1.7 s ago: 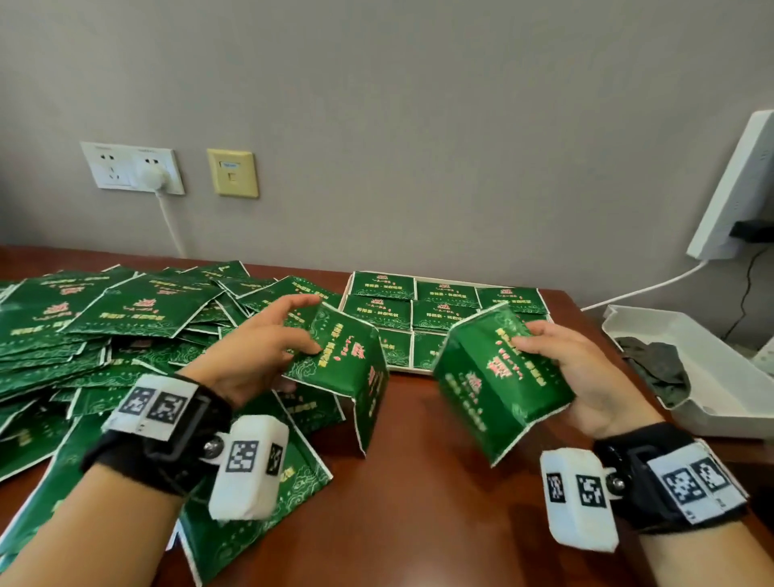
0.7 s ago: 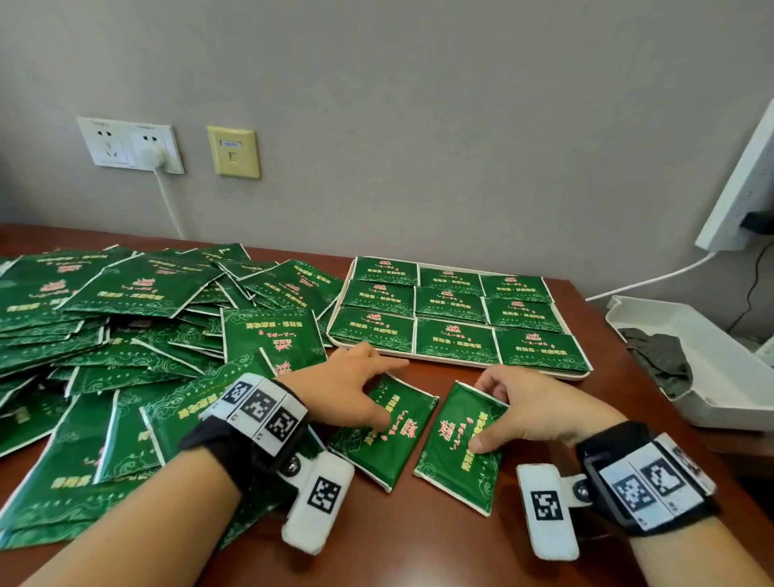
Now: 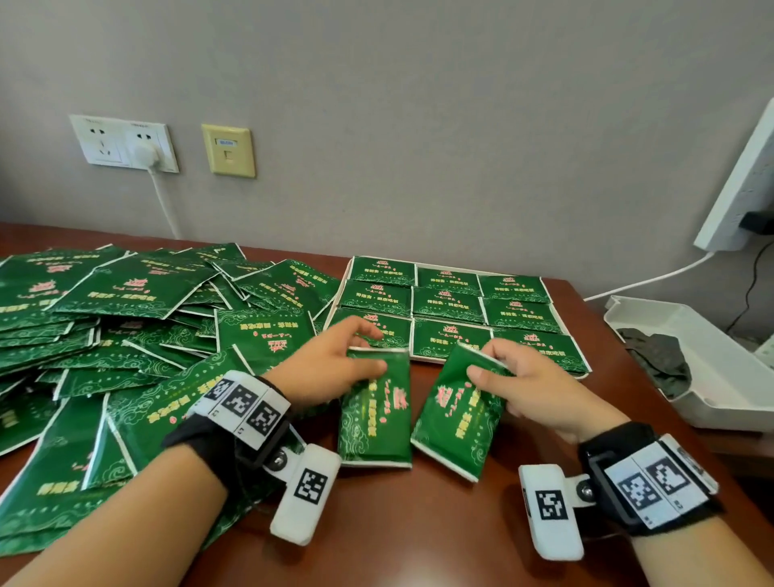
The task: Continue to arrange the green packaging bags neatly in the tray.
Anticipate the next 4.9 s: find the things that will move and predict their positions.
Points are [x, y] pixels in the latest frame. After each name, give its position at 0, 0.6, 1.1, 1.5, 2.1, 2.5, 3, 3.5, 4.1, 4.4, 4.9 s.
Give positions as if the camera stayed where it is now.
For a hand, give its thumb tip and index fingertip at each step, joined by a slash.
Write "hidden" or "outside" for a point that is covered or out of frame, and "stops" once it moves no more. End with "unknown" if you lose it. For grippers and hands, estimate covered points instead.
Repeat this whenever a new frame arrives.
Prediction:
green packaging bag: [376, 407] [429, 245] [434, 275] [446, 283] [452, 282] [455, 279] [448, 278] stops
green packaging bag: [461, 410] [526, 263] [510, 286] [505, 293] [502, 291] [508, 287] [516, 287] stops
green packaging bag: [193, 430] [193, 430] [193, 430] [193, 430] [193, 430] [193, 430] [193, 430] [152, 493] [235, 570] [316, 562] [297, 487]
green packaging bag: [269, 343] [269, 343] [269, 343] [269, 343] [269, 343] [269, 343] [269, 343] [269, 343] [352, 441] [413, 456] [420, 475]
left hand: [384, 368]/[385, 344] [409, 227]/[398, 221] [428, 264]/[420, 248] [445, 272]/[430, 250] [455, 291]/[461, 272] [457, 274]/[460, 271] [335, 309]/[333, 306] [194, 431]/[199, 358] [277, 476]/[291, 396] [329, 482]/[351, 408] [335, 403]/[330, 402]
right hand: [467, 369]/[480, 378] [558, 270]/[561, 256] [545, 283]/[554, 275] [542, 284]/[551, 277] [515, 298]/[511, 295] [510, 279]/[506, 271] [370, 318]/[365, 302] [230, 457]/[261, 379] [312, 521]/[333, 453] [399, 465]/[408, 408] [401, 437]/[435, 421]

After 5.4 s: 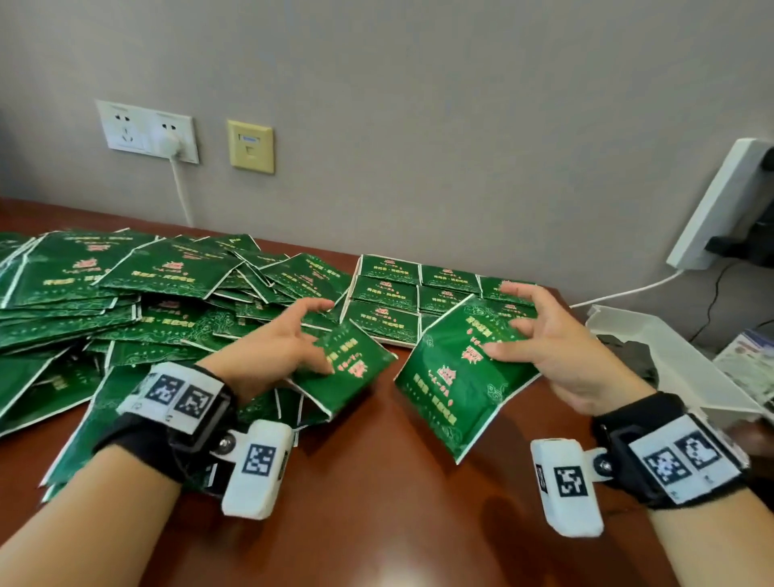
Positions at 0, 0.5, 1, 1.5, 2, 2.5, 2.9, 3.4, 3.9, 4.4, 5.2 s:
green packaging bag: [342, 367] [345, 410] [355, 421] [367, 421] [398, 272] [387, 290] [394, 292] stops
green packaging bag: [466, 373] [470, 377] [450, 421] [461, 415] [466, 289] [457, 300] [452, 301] stops
left hand: [325, 371]/[343, 316] [350, 368]/[373, 363] [357, 410]/[392, 363] [376, 395]/[364, 375] [385, 262]/[395, 249] [375, 283]/[370, 271] [404, 301]/[395, 270] [392, 304]/[402, 286] [399, 303]/[401, 287] [400, 300]/[403, 285] [399, 292]/[404, 278]
right hand: [481, 355]/[489, 293] [473, 368]/[469, 349] [439, 441]/[412, 369] [449, 393]/[461, 382] [488, 296]/[494, 263] [467, 295]/[470, 283] [451, 309]/[448, 288] [444, 316]/[432, 309] [453, 315]/[445, 319] [470, 323]/[462, 298] [451, 307]/[443, 309]

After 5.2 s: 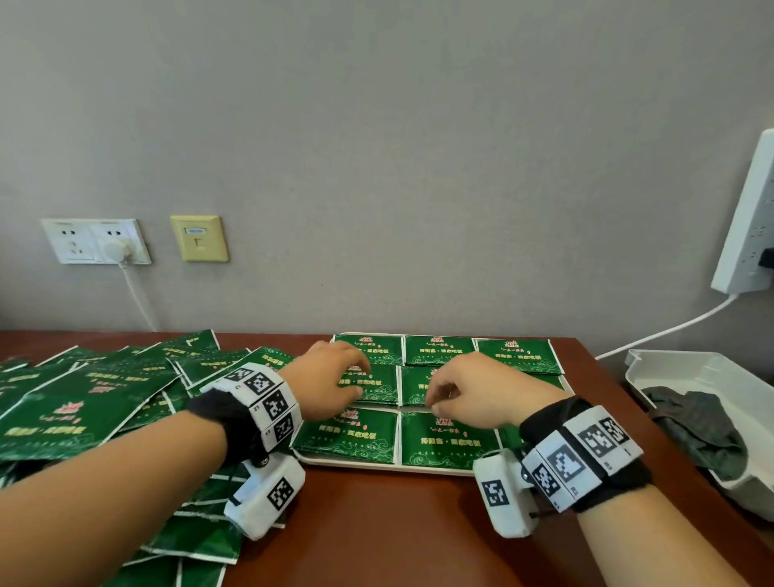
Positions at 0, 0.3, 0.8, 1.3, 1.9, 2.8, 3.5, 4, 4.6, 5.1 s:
green packaging bag: [433, 385] [434, 385] [449, 388] stops
bunch of green packaging bags: hidden hidden [231, 436] [231, 436] [220, 436] [197, 490] outside outside outside outside
green packaging bag: hidden hidden hidden [217, 402] [212, 421] [202, 453] outside outside stops
left hand: [367, 388]/[374, 366] [340, 403]/[346, 392] [290, 445]/[305, 430] [127, 470]/[137, 384] [108, 473]/[119, 434] [94, 520]/[115, 445] outside outside/[273, 564] outside/[355, 541] outside/[355, 538]
right hand: [432, 403]/[425, 403] [424, 427]/[423, 418] [415, 449]/[403, 418] [219, 453]/[233, 399] [193, 456]/[199, 391] [206, 494]/[148, 459] outside [435, 539]/[447, 504] [475, 481]/[481, 483] [458, 472]/[467, 478]

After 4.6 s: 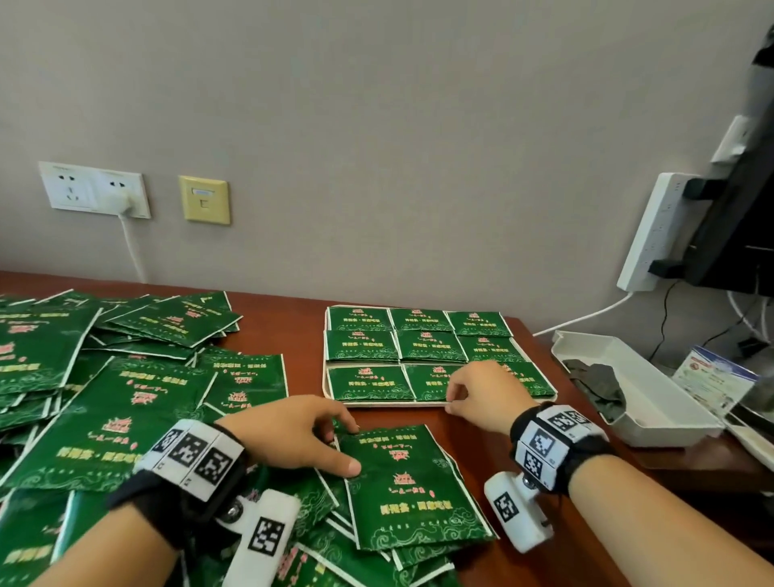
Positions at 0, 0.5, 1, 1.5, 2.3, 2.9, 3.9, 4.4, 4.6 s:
green packaging bag: hidden hidden [272, 470] [267, 476] [250, 423] [313, 460] [344, 366] [358, 297] [358, 310]
green packaging bag: [411, 487] [411, 487] [405, 486] [418, 478] [439, 408] [427, 463] [449, 384] [436, 301] [423, 306]
left hand: [365, 469]/[364, 431] [365, 467]/[364, 430] [280, 445]/[330, 415] [275, 476]/[293, 447] [245, 347]/[236, 362] [307, 443]/[321, 395] [317, 332]/[327, 312] [341, 291]/[349, 280] [340, 306]/[345, 295]
right hand: [444, 404]/[448, 405] [432, 398]/[438, 403] [407, 479]/[396, 428] [411, 482]/[410, 421] [444, 426]/[439, 339] [414, 471]/[410, 417] [470, 347]/[466, 348] [449, 297]/[449, 285] [434, 300]/[441, 285]

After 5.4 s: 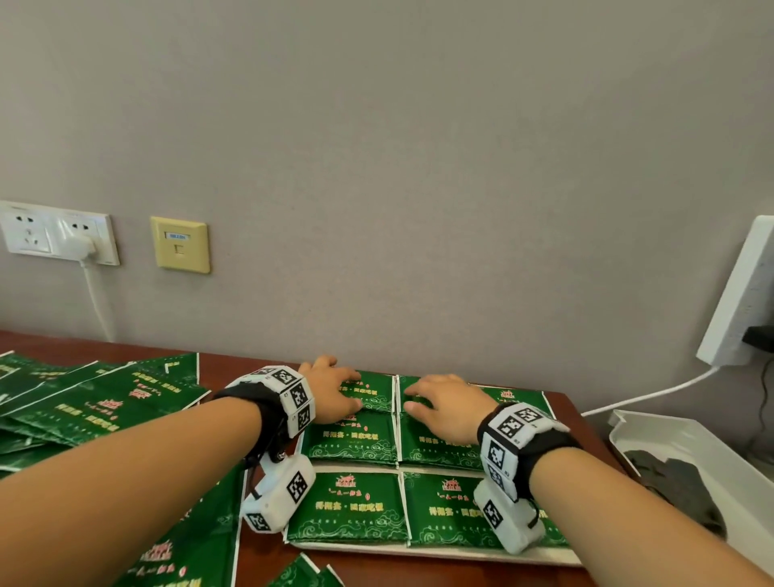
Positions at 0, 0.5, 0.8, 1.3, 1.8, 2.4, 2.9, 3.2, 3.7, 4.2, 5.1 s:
green packaging bag: outside outside outside outside outside outside outside outside outside [351, 473] [360, 505]
green packaging bag: outside outside outside outside outside outside outside outside outside [471, 485] [463, 534]
left hand: [362, 402]/[361, 372] [344, 404]/[341, 385] outside outside [209, 551]/[247, 525] outside outside/[307, 583] outside/[303, 570] outside [302, 454]/[325, 450] [367, 552]/[354, 511]
right hand: [405, 404]/[405, 391] [406, 422]/[413, 423] outside outside [531, 536]/[515, 516] outside/[532, 563] outside outside outside [505, 467]/[513, 445] [444, 537]/[449, 481]

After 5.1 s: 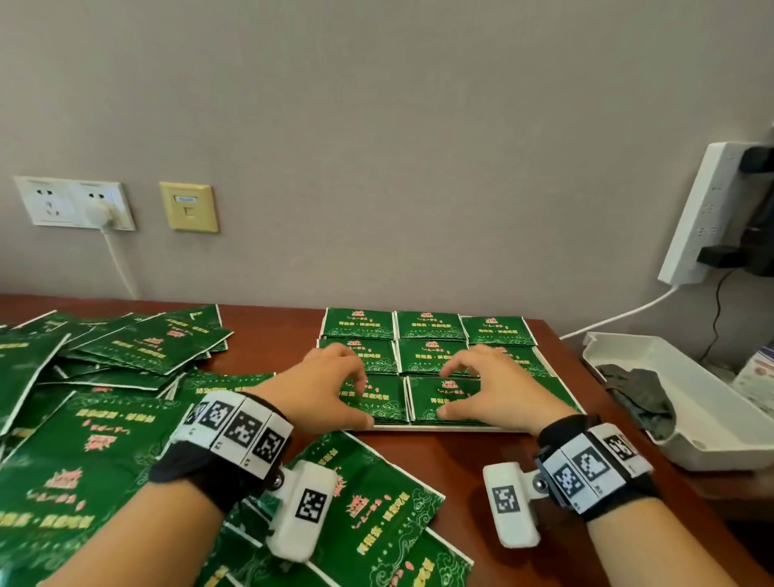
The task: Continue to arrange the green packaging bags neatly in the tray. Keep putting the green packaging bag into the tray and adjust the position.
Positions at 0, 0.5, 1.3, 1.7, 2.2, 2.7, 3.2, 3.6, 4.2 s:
left hand: [376, 421]/[364, 397] [354, 413]/[359, 398] [335, 414]/[357, 399] [300, 380]/[327, 383] [306, 408]/[331, 393] [332, 391]/[334, 385] [339, 399]/[337, 383] [336, 406]/[335, 397] outside/[287, 535]
right hand: [435, 413]/[439, 376] [439, 419]/[432, 396] [439, 419]/[430, 394] [393, 405]/[387, 388] [384, 426]/[375, 410] [386, 430]/[367, 411] [387, 432]/[370, 414] [386, 437]/[369, 415] [375, 535]/[375, 441]

